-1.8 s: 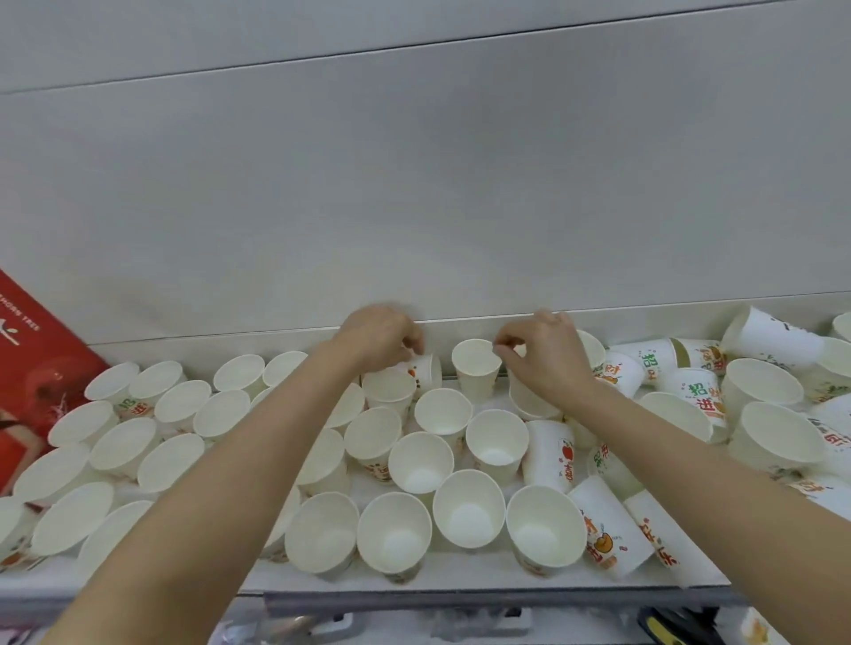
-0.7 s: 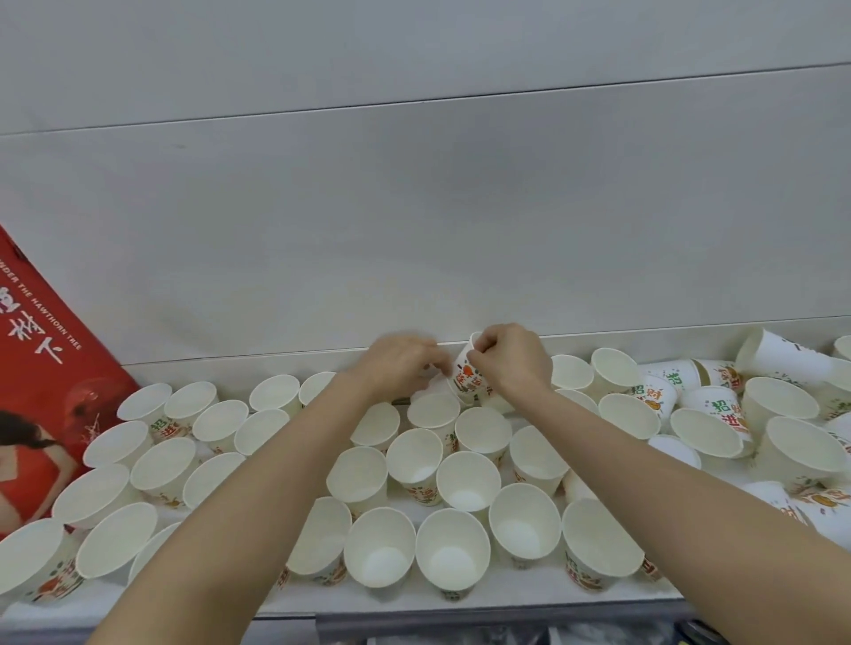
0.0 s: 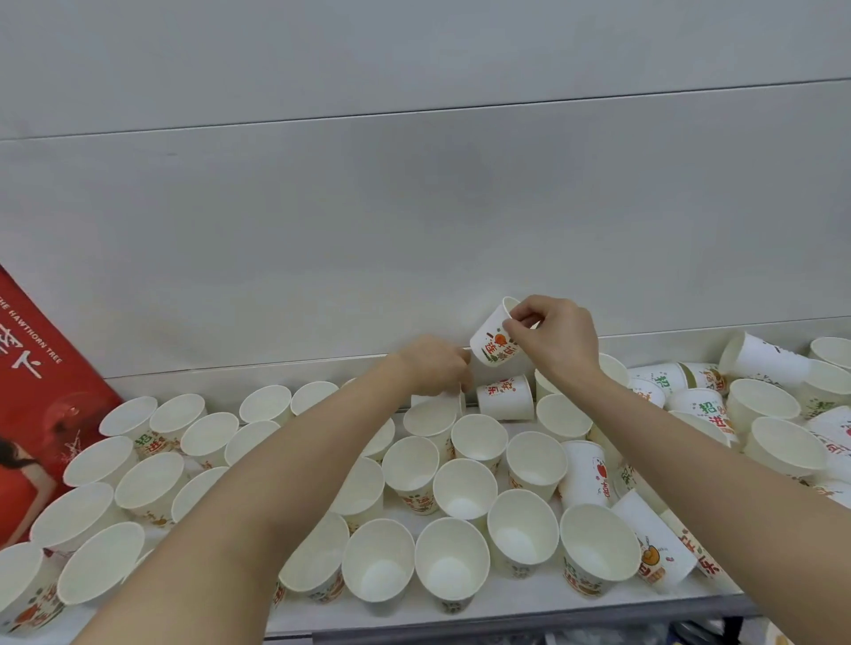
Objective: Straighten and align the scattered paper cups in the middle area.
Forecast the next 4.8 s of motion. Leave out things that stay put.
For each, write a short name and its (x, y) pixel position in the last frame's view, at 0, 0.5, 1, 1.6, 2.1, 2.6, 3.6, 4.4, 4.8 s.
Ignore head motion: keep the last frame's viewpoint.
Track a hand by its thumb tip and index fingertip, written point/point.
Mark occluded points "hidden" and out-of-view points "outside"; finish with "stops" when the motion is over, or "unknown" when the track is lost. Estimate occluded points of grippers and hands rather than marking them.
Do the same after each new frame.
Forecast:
white printed paper cup: (497, 335) (510, 351) (569, 337) (548, 341) (531, 346) (524, 355) (515, 398) (525, 388) (525, 388)
white printed paper cup: (505, 399) (505, 399) (521, 404) (493, 383) (479, 397) stops
left hand: (446, 383)/(467, 387) (413, 387)/(417, 383) (520, 392)/(549, 389) (493, 380)/(488, 377) (448, 386)/(474, 382) (507, 395)/(475, 407) (469, 386)/(469, 387) (471, 374)/(473, 374) (606, 435)/(605, 436)
right hand: (511, 320)/(510, 324) (517, 345)/(515, 345) (572, 335)/(577, 332) (566, 331)/(562, 324) (547, 338)/(540, 335) (531, 353)/(526, 349) (525, 389)/(515, 393) (613, 433)/(604, 434) (676, 551)/(653, 487)

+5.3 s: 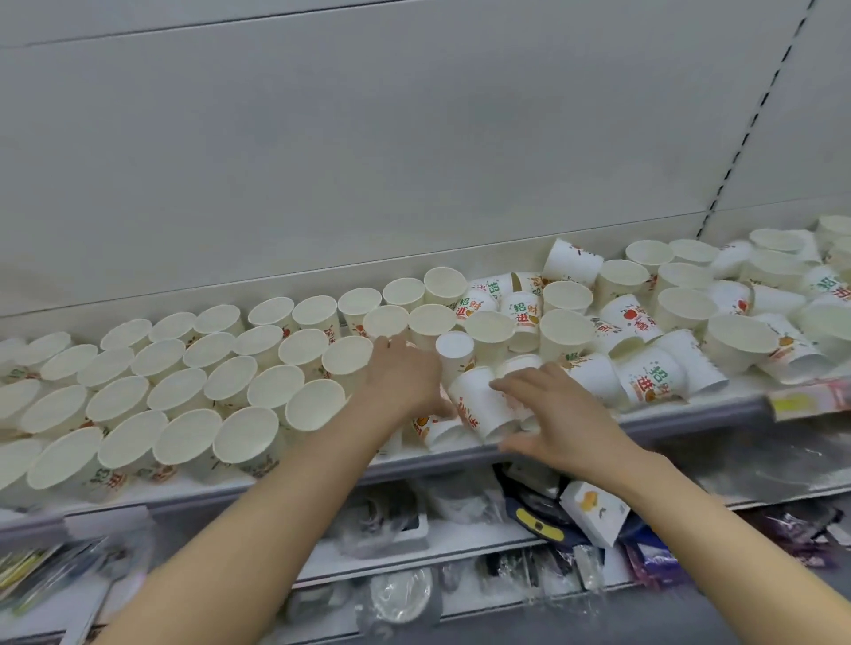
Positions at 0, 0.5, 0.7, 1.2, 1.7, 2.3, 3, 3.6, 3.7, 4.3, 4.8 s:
white printed paper cup: (455, 354) (455, 354) (455, 354) (455, 354) (455, 354) (455, 354) (444, 296) (456, 301) (459, 297) (444, 351) (435, 352)
white printed paper cup: (436, 423) (443, 406) (439, 401) (431, 405) stops
left hand: (454, 408)/(429, 382) (450, 404)/(450, 389) (450, 402)/(447, 391) (403, 344)/(404, 329) (402, 337)/(403, 335) (433, 337)/(425, 323) (437, 300)/(425, 270) (453, 293)/(455, 280) (449, 299)/(447, 299) (436, 357)/(430, 358) (450, 303)/(452, 302)
right hand: (497, 440)/(490, 379) (471, 397)/(467, 354) (468, 392)/(478, 365) (490, 399)/(494, 389) (490, 414)/(491, 401) (483, 412)/(489, 402) (501, 308)/(501, 300) (477, 282)/(472, 279) (496, 282)/(491, 271) (515, 328)/(503, 324) (489, 341)/(480, 342)

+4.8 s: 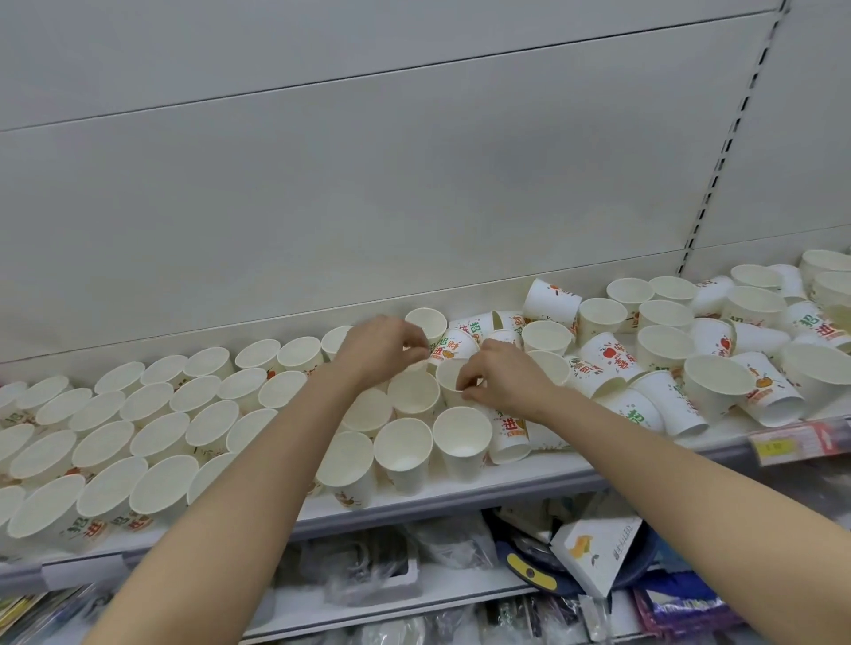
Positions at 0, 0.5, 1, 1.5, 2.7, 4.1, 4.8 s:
white printed paper cup: (507, 435) (507, 435) (507, 435) (505, 433) (507, 409) stops
white printed paper cup: (473, 327) (473, 327) (473, 327) (473, 327) (494, 316) (481, 315) hidden
left hand: (425, 350)/(428, 348) (442, 362)/(462, 333) (454, 350)/(453, 345) (449, 354)/(453, 347) (488, 301)/(495, 296) (462, 319)/(465, 316) (520, 332)/(508, 326)
right hand: (464, 387)/(456, 388) (499, 351)/(494, 353) (493, 394)/(489, 390) (490, 408)/(484, 394) (555, 315)/(539, 299) (520, 314)/(512, 321) (527, 318)/(525, 316)

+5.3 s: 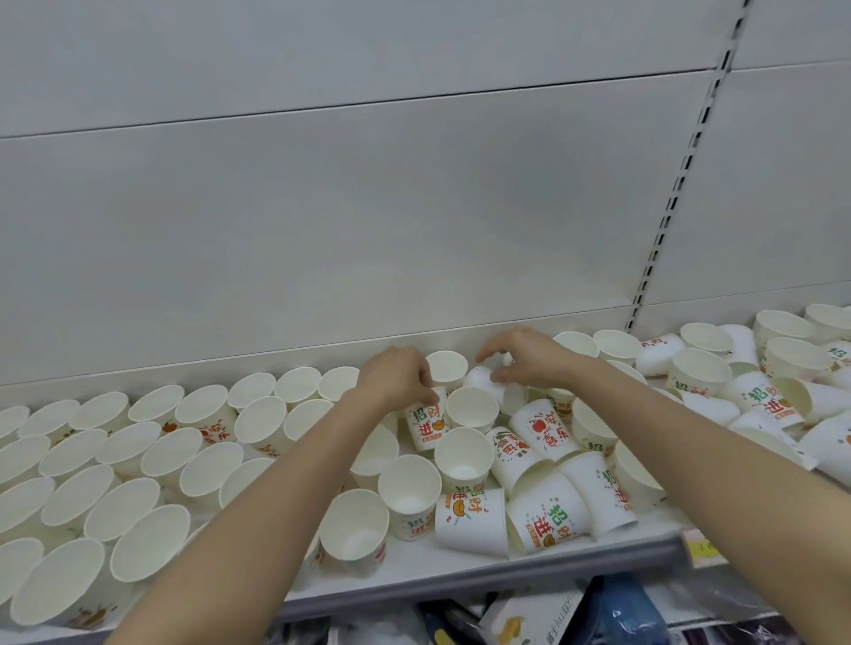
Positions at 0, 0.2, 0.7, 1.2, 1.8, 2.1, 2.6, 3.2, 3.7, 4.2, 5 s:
white printed paper cup: (472, 520) (472, 520) (472, 520) (501, 531) (489, 524) (480, 515) (476, 521) (464, 521) stops
left hand: (434, 397)/(425, 392) (431, 398)/(424, 394) (435, 413)/(434, 401) (501, 543)/(520, 516) (498, 530)/(498, 521) (466, 525)/(461, 521) (476, 550)/(472, 520) (477, 542)/(469, 529) (490, 457)/(487, 450) (536, 410)/(525, 399) (546, 424)/(545, 413)
right hand: (492, 372)/(477, 358) (487, 375)/(476, 357) (484, 390)/(484, 386) (507, 387)/(495, 376) (574, 501)/(577, 471) (563, 508)/(578, 462) (559, 521)/(563, 508) (542, 535)/(541, 529) (581, 511)/(574, 491) (606, 469)/(602, 452) (566, 422)/(565, 408)

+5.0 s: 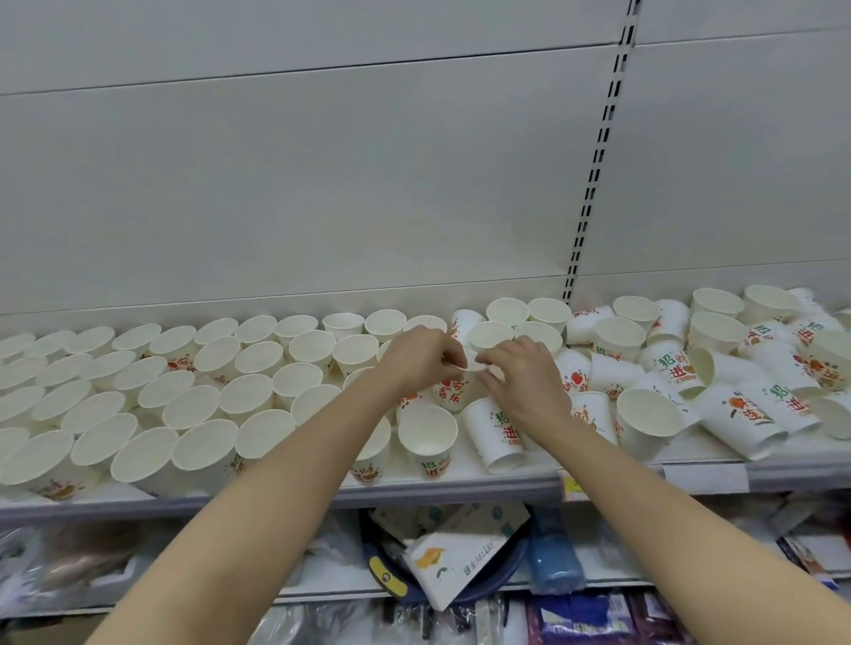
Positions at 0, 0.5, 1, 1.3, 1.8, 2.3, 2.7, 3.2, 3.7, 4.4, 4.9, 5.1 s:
white printed paper cup: (493, 434) (493, 434) (497, 435) (500, 433) (504, 429) (487, 414) (491, 418) (491, 418) (491, 418) (491, 418) hidden hidden
left hand: (461, 374)/(464, 365) (416, 390)/(427, 385) (426, 404)/(427, 393) (414, 382)/(417, 387) (401, 360)/(409, 365) (396, 347)/(397, 347) (467, 318)/(473, 297) (455, 316)/(466, 319) (464, 308)/(466, 311) (566, 343)/(569, 331) (614, 437)/(614, 388) (610, 413)/(624, 389)
right hand: (478, 373)/(481, 361) (469, 384)/(469, 375) (478, 414)/(475, 389) (477, 407)/(475, 385) (492, 405)/(495, 406) (487, 431)/(491, 423) (512, 348)/(513, 332) (509, 348)/(497, 333) (514, 345)/(513, 346) (673, 388)/(669, 379) (668, 453)/(670, 431) (674, 442)/(675, 437)

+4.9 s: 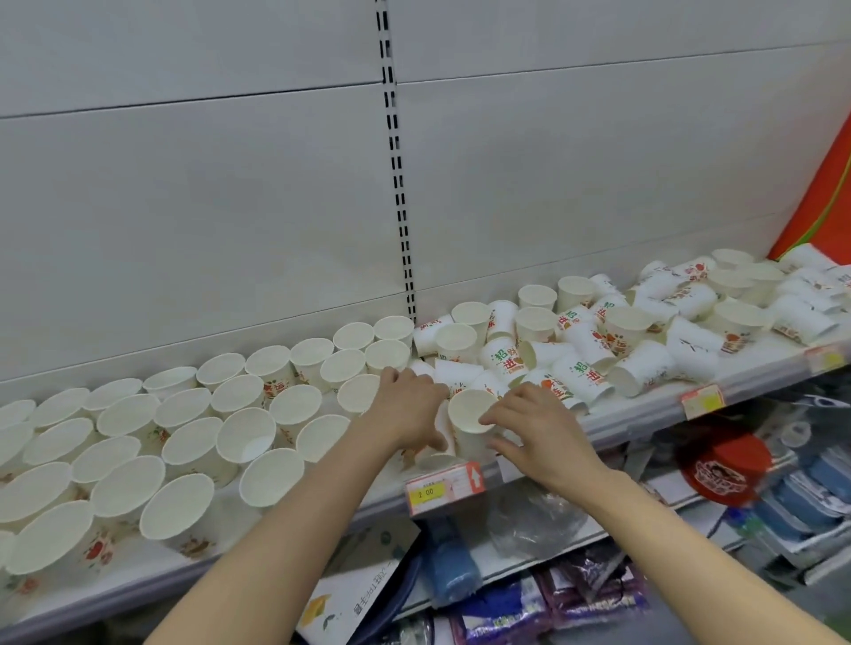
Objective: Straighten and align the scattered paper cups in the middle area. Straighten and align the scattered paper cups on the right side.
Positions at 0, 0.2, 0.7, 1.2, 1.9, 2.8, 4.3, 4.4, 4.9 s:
white printed paper cup: (431, 439) (435, 434) (432, 418) stops
white printed paper cup: (432, 335) (432, 335) (432, 335) (440, 328) (450, 317) (447, 322) (453, 314) stops
white printed paper cup: (501, 321) (501, 321) (501, 321) (501, 321) (507, 320) (507, 322) (531, 295) stops
white printed paper cup: (410, 381) (410, 381) (410, 381) (410, 381) (410, 381) (410, 381) (425, 363) (422, 363) hidden
white printed paper cup: (457, 375) (457, 375) (457, 375) (457, 375) (457, 375) (457, 375) (458, 365) (458, 362) (472, 363)
left hand: (446, 439)/(447, 391) (438, 417)/(451, 392) (441, 395)/(435, 380) (433, 310)/(446, 304) (435, 325)/(458, 316) (446, 329)/(444, 327) (420, 372)/(420, 372) (429, 375)/(418, 376) (473, 356)/(473, 357)
right hand: (488, 443)/(487, 423) (492, 432)/(493, 428) (489, 420)/(491, 425) (507, 360)/(502, 351) (512, 303)/(506, 292) (502, 310)/(513, 303) (463, 362)/(461, 356) (467, 355)/(468, 351) (478, 354)/(471, 348)

